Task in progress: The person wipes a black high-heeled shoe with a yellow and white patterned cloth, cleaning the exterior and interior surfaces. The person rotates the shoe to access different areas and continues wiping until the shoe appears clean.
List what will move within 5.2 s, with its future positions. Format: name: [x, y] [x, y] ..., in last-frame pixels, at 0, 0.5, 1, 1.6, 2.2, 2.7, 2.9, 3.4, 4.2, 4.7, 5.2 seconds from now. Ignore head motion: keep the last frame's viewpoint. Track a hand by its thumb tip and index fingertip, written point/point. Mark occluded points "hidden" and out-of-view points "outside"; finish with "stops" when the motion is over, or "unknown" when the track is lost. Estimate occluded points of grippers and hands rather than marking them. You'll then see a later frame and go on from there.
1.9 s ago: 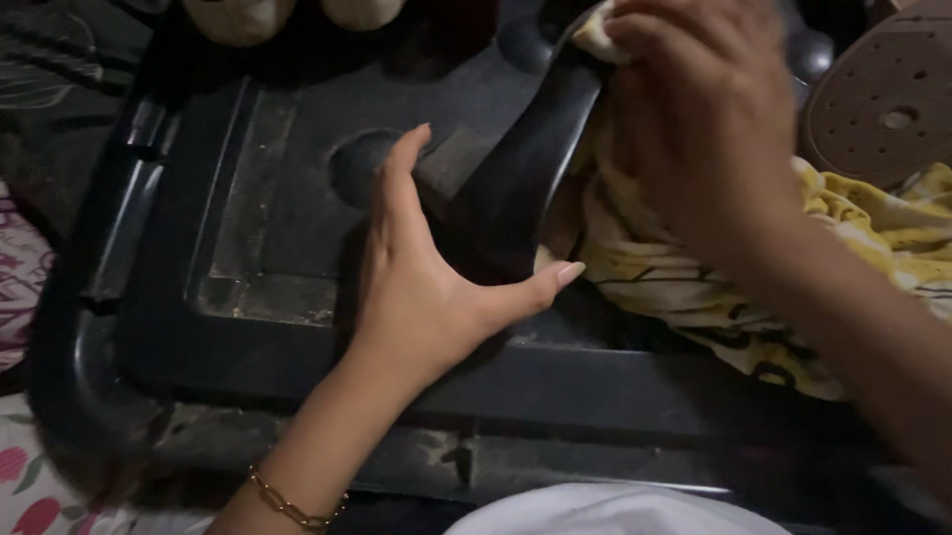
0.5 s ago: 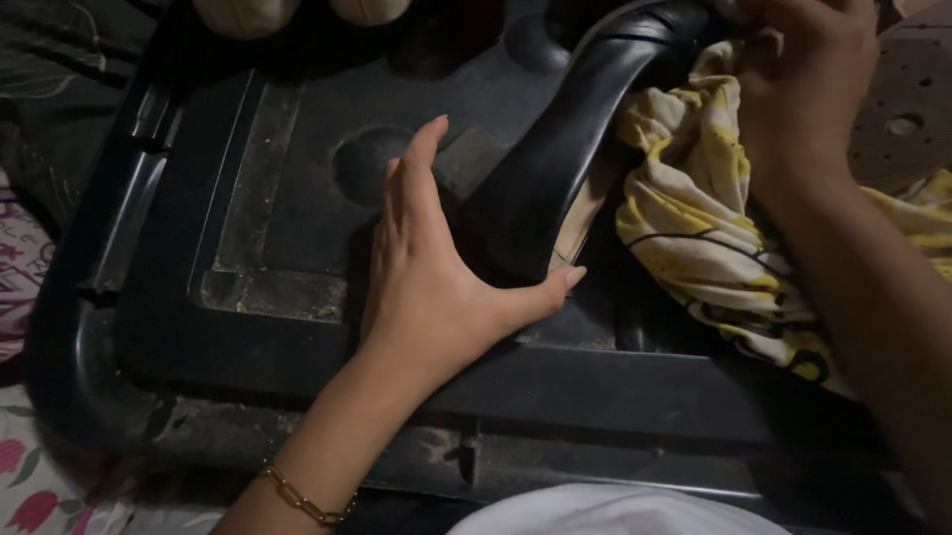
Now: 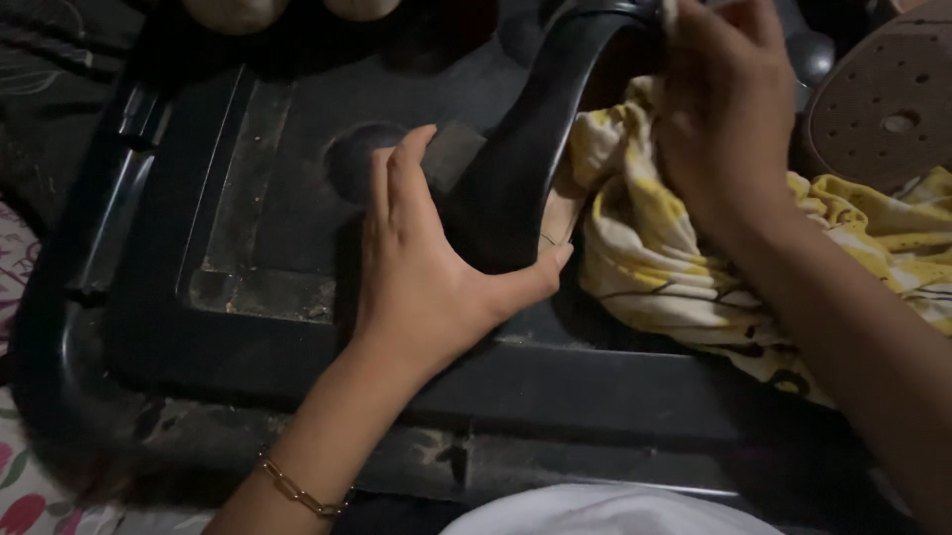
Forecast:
black high-heeled shoe: [543, 134] [537, 118] [539, 118] [538, 109] [521, 100] [546, 126] [550, 124] [536, 124] [533, 123] [526, 114] [517, 78]
yellow and white patterned cloth: [714, 267] [716, 251] [714, 256] [714, 246] [713, 260] [711, 230] [716, 239] [704, 244] [697, 229] [672, 252] [701, 234]
left hand: [550, 257]/[426, 127] [541, 217]/[419, 120] [543, 215]/[421, 117] [533, 201]/[418, 115] [531, 191]/[417, 121] [470, 61]/[455, 107] [486, 50]/[444, 110] [457, 47]/[449, 140] [488, 70]/[484, 98] [523, 214]/[449, 151] [497, 131]/[505, 195]
right hand: [688, 62]/[679, 33] [687, 51]/[673, 16] [691, 45]/[663, 14] [692, 40]/[680, 15] [618, 77]/[610, 3] [741, 53]/[737, 42] [723, 74]/[719, 61] [723, 94]/[721, 86] [737, 64]/[736, 55] [681, 143]/[683, 115] [737, 5]/[724, 11]

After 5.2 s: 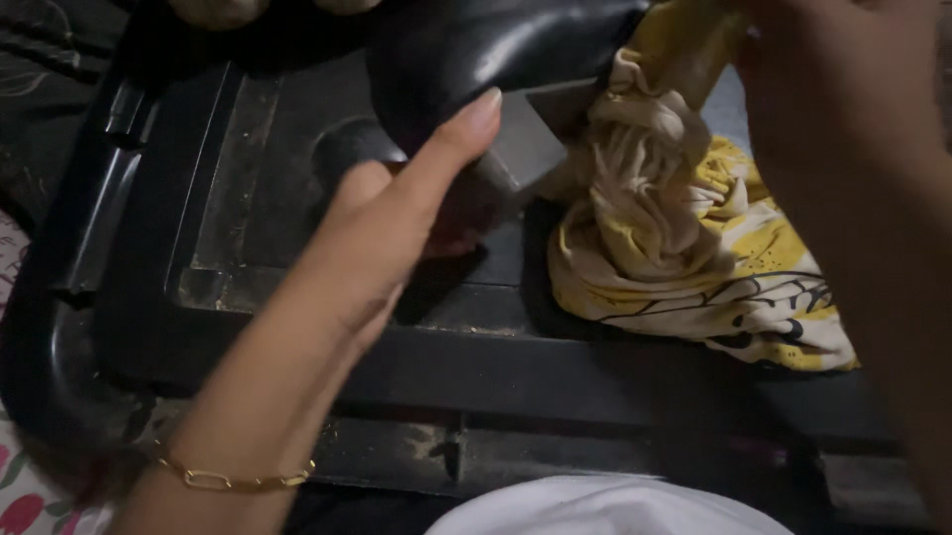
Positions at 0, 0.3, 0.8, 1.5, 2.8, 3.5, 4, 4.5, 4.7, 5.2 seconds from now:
black high-heeled shoe: [498, 67] [480, 74] [498, 72] [495, 67] [497, 124] [573, 93] [551, 63] [527, 121] [620, 54] [527, 144]
yellow and white patterned cloth: [692, 223] [758, 248] [689, 251] [688, 242] hidden [734, 254] [751, 231] [691, 209] [742, 208] [715, 261]
left hand: [477, 121]/[493, 187] [460, 121]/[494, 197] [448, 113]/[500, 189] [463, 113]/[505, 189] [544, 191]/[508, 213] [449, 191]/[398, 50] outside/[406, 56] [531, 220]/[391, 50] [522, 216]/[393, 42] [550, 230]/[427, 62]
right hand: outside [541, 96]/[528, 81] [646, 40]/[616, 39] [673, 8]/[646, 18] unknown

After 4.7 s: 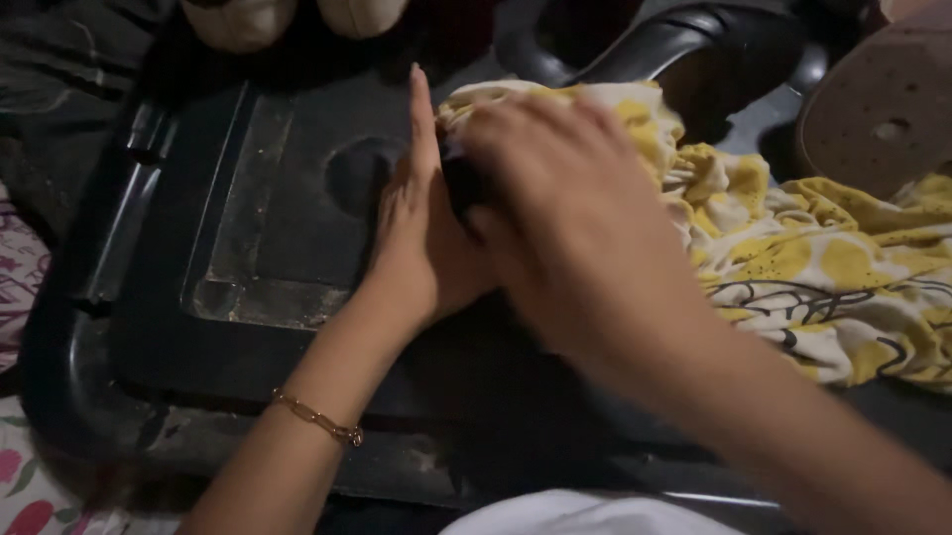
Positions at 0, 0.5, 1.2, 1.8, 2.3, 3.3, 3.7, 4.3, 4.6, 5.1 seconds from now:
black high-heeled shoe: [625, 82] [534, 166] [582, 128] [546, 172] [535, 186] [536, 168] [567, 158] [583, 180] [619, 161] [623, 148]
yellow and white patterned cloth: [744, 238] [718, 286] [777, 250] [784, 256] [776, 240] [725, 282] [722, 285] [735, 283] [734, 291] [736, 279]
left hand: [527, 235]/[405, 67] [555, 249]/[437, 86] [556, 257]/[425, 45] [543, 248]/[433, 40] [550, 249]/[435, 41] [537, 271]/[475, 78] [538, 174]/[462, 139] [550, 160]/[465, 139] [632, 219]/[569, 97] [679, 245]/[673, 240]
right hand: [492, 216]/[471, 146] [537, 141]/[521, 85] [540, 174]/[514, 159] [519, 158]/[518, 141] [512, 169]/[503, 158] [551, 123]/[543, 124] [594, 112]/[607, 112] [572, 142]/[586, 128] [644, 107]/[650, 105] [715, 48]/[697, 49]

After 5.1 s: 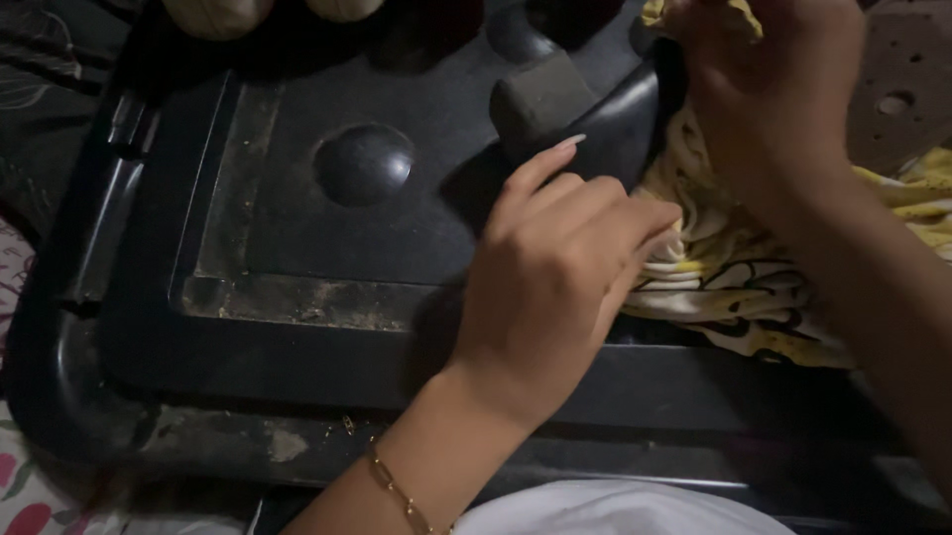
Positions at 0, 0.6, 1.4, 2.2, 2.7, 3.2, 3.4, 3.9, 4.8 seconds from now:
black high-heeled shoe: [617, 126] [614, 103] [574, 135] [543, 164] [506, 191] [525, 194] [563, 167] [551, 167] [614, 100]
yellow and white patterned cloth: [736, 260] [726, 267] [711, 270] [703, 280] [755, 238] [758, 245] [698, 267] [707, 277] [733, 254]
left hand: [677, 227]/[670, 222] [601, 194]/[642, 119] [564, 196]/[520, 202] [543, 289]/[386, 77] [548, 288]/[382, 79] [541, 283]/[431, 116] [541, 280]/[433, 119] [545, 266]/[526, 120] [586, 228]/[619, 146]
right hand: [711, 19]/[693, 21] [659, 47]/[672, 40] [657, 63]/[670, 70] [606, 135]/[578, 117] [472, 137]/[449, 129] [533, 173]/[505, 173] [682, 63]/[649, 77] [603, 82]/[589, 83] [781, 48]/[765, 23]

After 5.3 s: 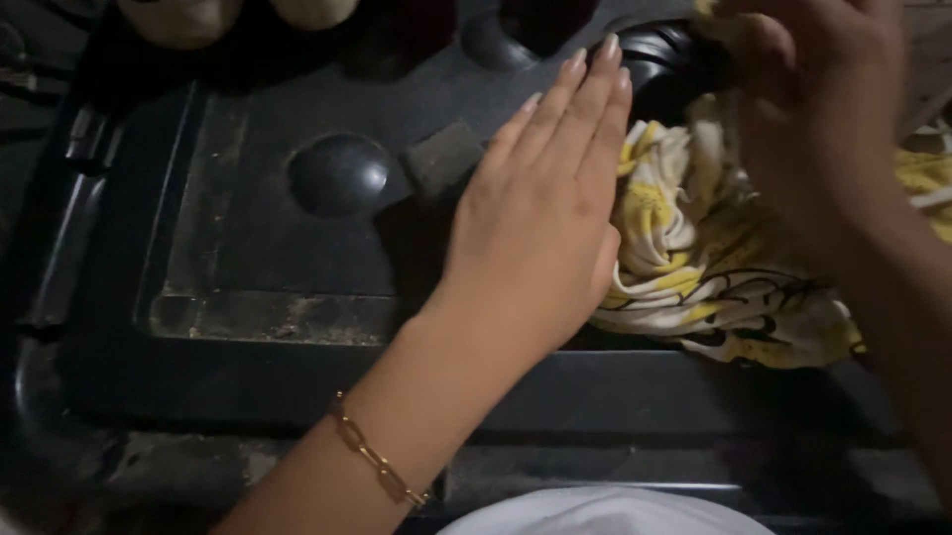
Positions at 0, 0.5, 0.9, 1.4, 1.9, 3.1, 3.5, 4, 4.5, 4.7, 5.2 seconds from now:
black high-heeled shoe: [610, 111] [593, 119] [596, 94] [547, 92] [497, 90] [503, 137] [512, 153] [496, 190] [512, 192] [478, 209] [487, 190]
yellow and white patterned cloth: [721, 253] [711, 256] [698, 243] [601, 214] [696, 229] [705, 228] [726, 224] [818, 275] [712, 274] [733, 286] [751, 225]
left hand: [587, 212]/[614, 79] [596, 216]/[620, 83] [542, 124]/[583, 30] unknown
right hand: [774, 46]/[732, 38] [795, 78]/[749, 53] [744, 50]/[743, 26] [566, 112]/[534, 24] [531, 243]/[500, 125] outside/[526, 0] [656, 59]/[658, 23] [514, 150]/[470, 75] [560, 174]/[528, 154] [461, 194]/[406, 163] outside

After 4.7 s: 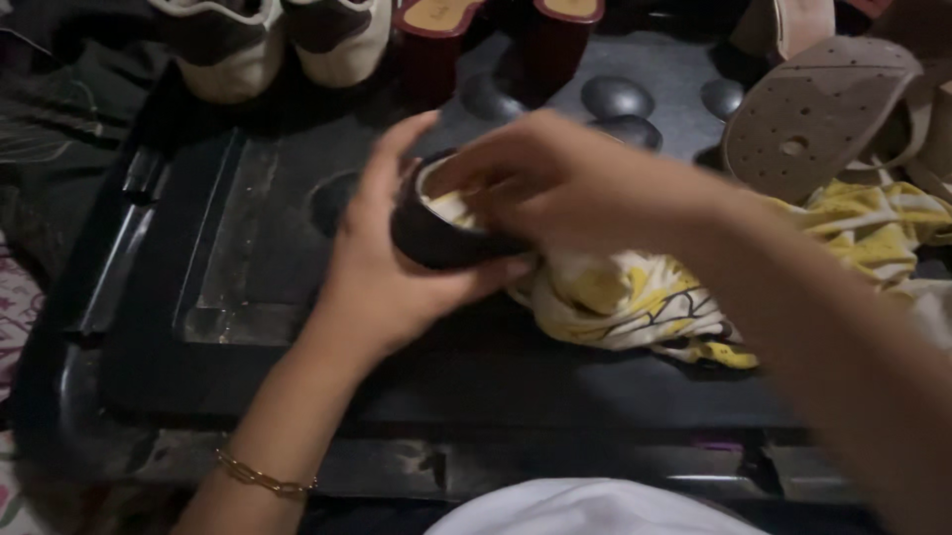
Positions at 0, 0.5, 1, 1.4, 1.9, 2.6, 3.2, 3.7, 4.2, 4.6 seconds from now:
black high-heeled shoe: [476, 223] [483, 208] [460, 198] [447, 206] [447, 206] [507, 185] [490, 179] [498, 182] stops
yellow and white patterned cloth: [684, 282] [698, 234] [734, 265] [756, 258] [738, 245] [671, 245] [639, 256] [653, 263] [645, 266] [646, 251]
left hand: [522, 276]/[434, 119] [414, 186]/[434, 186] [362, 167]/[344, 147] [128, 60]/[99, 66] unknown
right hand: [462, 212]/[417, 188] outside/[670, 11] [546, 176]/[534, 123] [567, 211]/[495, 159] [521, 198]/[471, 161] [597, 136]/[548, 111] [579, 88]/[582, 99] [626, 81]/[623, 88] [625, 78]/[614, 101] [674, 94]/[638, 99]

